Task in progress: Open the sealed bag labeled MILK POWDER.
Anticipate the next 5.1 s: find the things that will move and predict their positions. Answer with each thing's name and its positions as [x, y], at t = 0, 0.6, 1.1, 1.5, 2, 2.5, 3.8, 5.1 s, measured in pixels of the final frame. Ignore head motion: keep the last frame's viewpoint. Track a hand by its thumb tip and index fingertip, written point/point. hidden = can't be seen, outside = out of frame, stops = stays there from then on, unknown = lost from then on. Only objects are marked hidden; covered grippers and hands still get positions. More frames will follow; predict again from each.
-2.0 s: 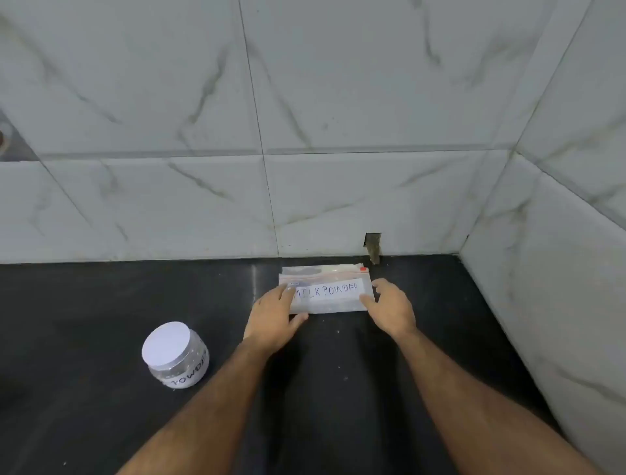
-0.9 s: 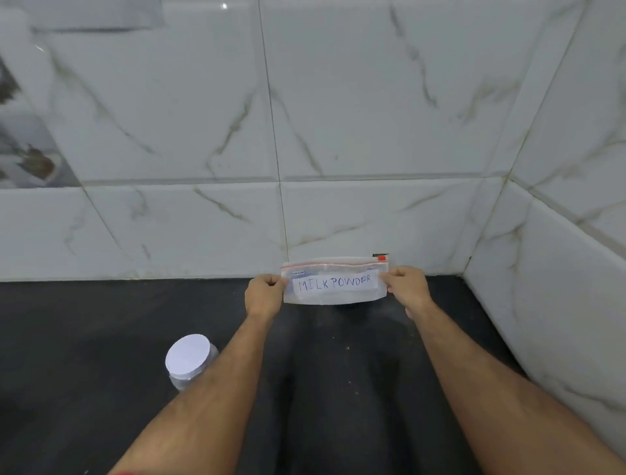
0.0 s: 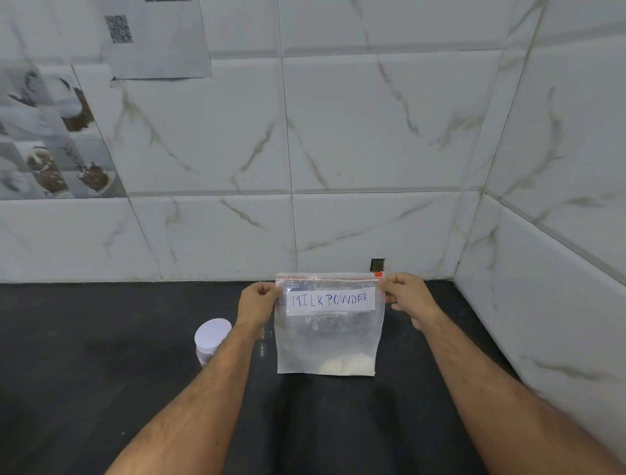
clear zip bag labeled MILK POWDER: [328, 324] [339, 327] [339, 326] [338, 325] [331, 322] [328, 322] [339, 316] [338, 331]
left hand: [279, 290]/[280, 293] [371, 271]/[368, 259] [376, 274]/[374, 278] [370, 272]/[368, 278] [340, 271]/[339, 277] [337, 270]/[337, 276] [313, 263]/[314, 290] [325, 278]/[330, 291]
right hand: [379, 282]/[377, 288] [381, 280]/[383, 286] [380, 280]/[379, 284] [382, 281]/[384, 285] [384, 281]/[385, 285] [358, 278]/[361, 283] [368, 284]/[367, 288] [350, 295]/[355, 301]

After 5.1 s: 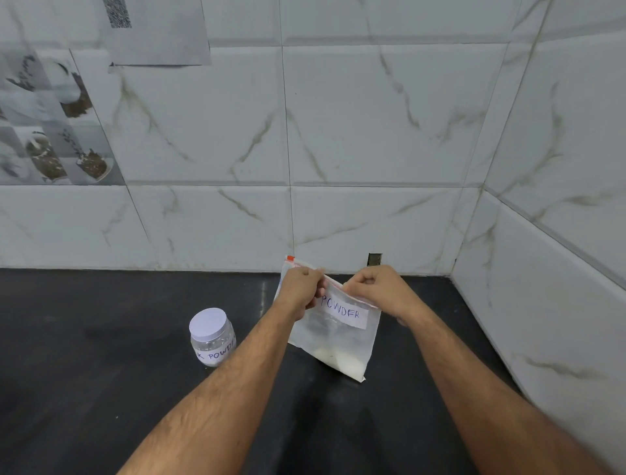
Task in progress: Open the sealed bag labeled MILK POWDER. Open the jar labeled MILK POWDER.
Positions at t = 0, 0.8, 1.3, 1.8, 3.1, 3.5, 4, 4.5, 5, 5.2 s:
clear zip bag labeled MILK POWDER: [332, 323] [350, 317] [346, 307] [365, 345] [365, 355] stops
clear jar labeled MILK POWDER: [214, 344] [214, 344] [214, 344] [214, 344] [199, 339] [196, 339] [192, 334] [176, 342] [198, 350] [198, 345]
white round jar lid: [207, 323] [207, 323] [207, 323] [207, 323] [212, 313] [211, 322] [212, 305] [216, 309] [227, 314] [218, 314]
left hand: [320, 270]/[324, 283] [327, 273]/[324, 286] [338, 247]/[328, 257] [393, 314]/[379, 314] [221, 311]/[222, 298] [209, 346]/[206, 305] [220, 317]/[216, 303] [227, 310]/[240, 301] [245, 318]/[238, 332] [227, 297]/[236, 322]
right hand: [344, 287]/[348, 294] [385, 280]/[386, 289] [403, 294]/[404, 300] [413, 342]/[412, 347] [261, 333]/[263, 322] [221, 358]/[233, 327] [202, 352]/[226, 315] [196, 354]/[217, 332] [205, 363]/[243, 331] [205, 362]/[240, 327]

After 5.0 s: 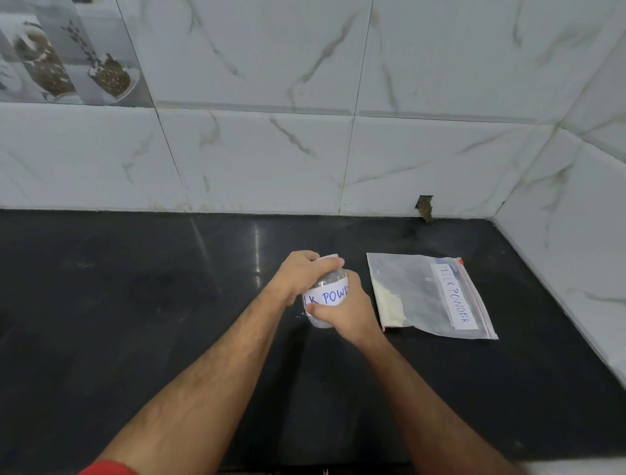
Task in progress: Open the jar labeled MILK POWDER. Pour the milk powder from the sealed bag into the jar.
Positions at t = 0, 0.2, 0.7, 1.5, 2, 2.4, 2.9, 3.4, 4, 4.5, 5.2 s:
clear jar labeled MILK POWDER: [326, 296] [325, 291] [320, 296] [327, 294] [320, 298] [322, 299] [341, 293] [343, 300] [314, 291] [321, 293] [321, 293]
white round jar lid: [327, 259] [323, 258] [315, 264] [320, 264] [316, 266] [316, 273] [291, 286] [277, 291] stops
left hand: [342, 262]/[329, 276] [326, 240]/[330, 266] [323, 271]/[310, 244] [320, 278]/[302, 242] [337, 271]/[322, 247] [333, 286]/[315, 263] [297, 266]/[298, 278] [272, 294]/[264, 289] [292, 304]/[302, 292] [284, 298]/[288, 299] [437, 294]/[442, 300]
right hand: [306, 307]/[331, 275] [307, 307]/[326, 270] [303, 313]/[327, 271] [308, 313]/[333, 271] [301, 321]/[323, 275] [306, 325]/[326, 278] [325, 317]/[344, 281] [330, 323]/[348, 291] [301, 314]/[323, 281] [322, 316]/[341, 275] [498, 302]/[488, 304]

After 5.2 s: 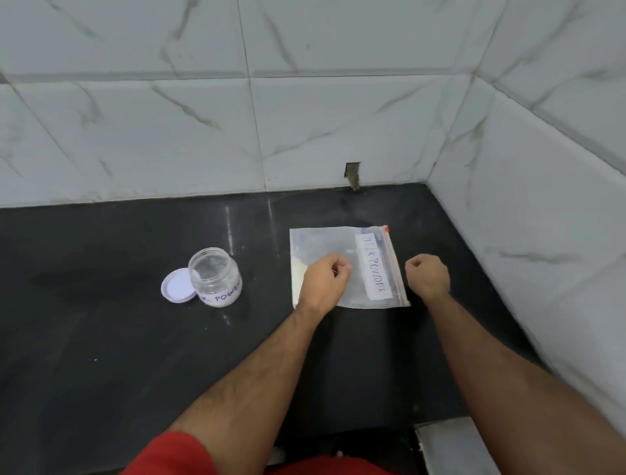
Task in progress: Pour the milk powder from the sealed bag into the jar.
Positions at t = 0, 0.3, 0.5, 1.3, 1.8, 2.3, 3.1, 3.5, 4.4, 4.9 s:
clear zip bag labeled MILK POWDER: [344, 266] [344, 266] [348, 261] [314, 233] [284, 212] [269, 224] [266, 229] [271, 231] [263, 149] [223, 186]
left hand: [344, 267]/[348, 272] [362, 263]/[364, 263] [379, 240]/[374, 252] [304, 187]/[305, 193] [232, 193]/[234, 163] [222, 207]/[233, 210] [258, 237]/[223, 180] [243, 213]/[238, 221] [222, 130]/[213, 156] [160, 194]/[165, 180]
right hand: [413, 268]/[405, 271] [404, 274]/[398, 277] [395, 261]/[391, 264] [342, 199]/[341, 206] [310, 162]/[300, 167] [299, 178]/[281, 183] [283, 187]/[267, 194] [287, 178]/[281, 176] [322, 222]/[272, 232] [338, 186]/[281, 167]

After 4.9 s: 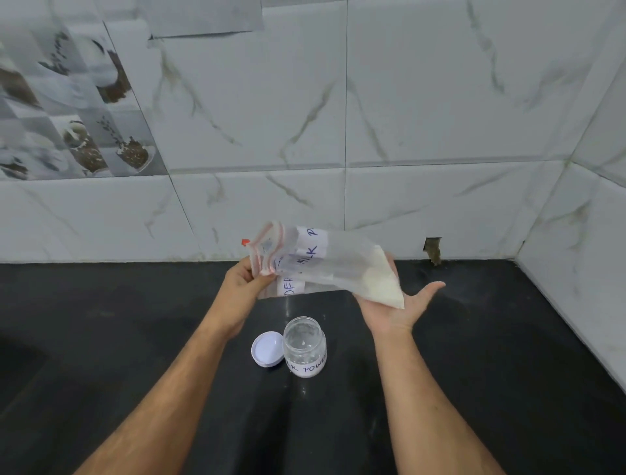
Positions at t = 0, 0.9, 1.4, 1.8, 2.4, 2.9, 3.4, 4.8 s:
clear zip bag labeled MILK POWDER: [323, 262] [304, 265] [299, 272] [315, 264] [378, 225] [357, 244] [337, 274] [316, 288]
left hand: [278, 271]/[283, 259] [264, 252]/[271, 246] [252, 246]/[263, 243] [276, 243]/[277, 243] [327, 180]/[331, 191] [311, 238]/[309, 238] [283, 282]/[279, 298] [280, 333]/[275, 318]
right hand: [436, 270]/[376, 247] [365, 244]/[353, 247] [357, 244]/[349, 251] [382, 235]/[369, 244] [429, 308]/[366, 263] [485, 286]/[422, 238] [453, 276]/[381, 260] [402, 227]/[356, 242]

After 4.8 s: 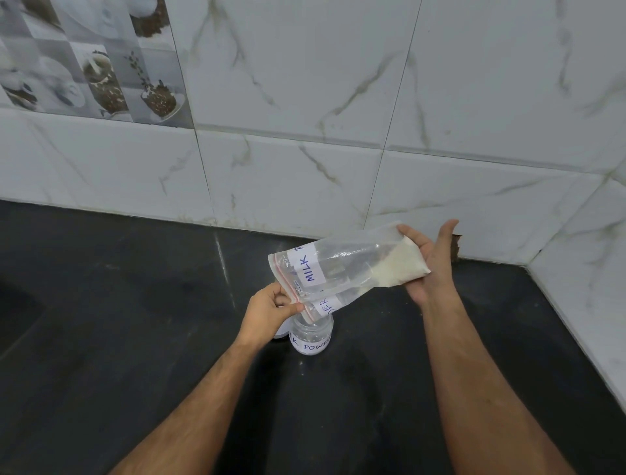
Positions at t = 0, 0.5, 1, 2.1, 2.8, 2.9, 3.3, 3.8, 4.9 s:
clear zip bag labeled MILK POWDER: [347, 269] [339, 265] [336, 264] [338, 268] [341, 270] [340, 268] [336, 269] [336, 265] [329, 269]
left hand: [303, 309]/[300, 294] [307, 310]/[291, 284] [306, 310]/[292, 288] [306, 310]/[294, 294] [307, 308]/[294, 292] [306, 310]/[292, 296] [306, 310]/[293, 296] [307, 311]/[303, 298] [304, 316]/[301, 307]
right hand: [450, 220]/[393, 228] [429, 203]/[383, 219] [426, 203]/[381, 216] [393, 259]/[394, 226] [443, 225]/[404, 229] [443, 241]/[417, 232] [399, 251]/[397, 236] [404, 234]/[394, 223] [389, 230]/[371, 245]

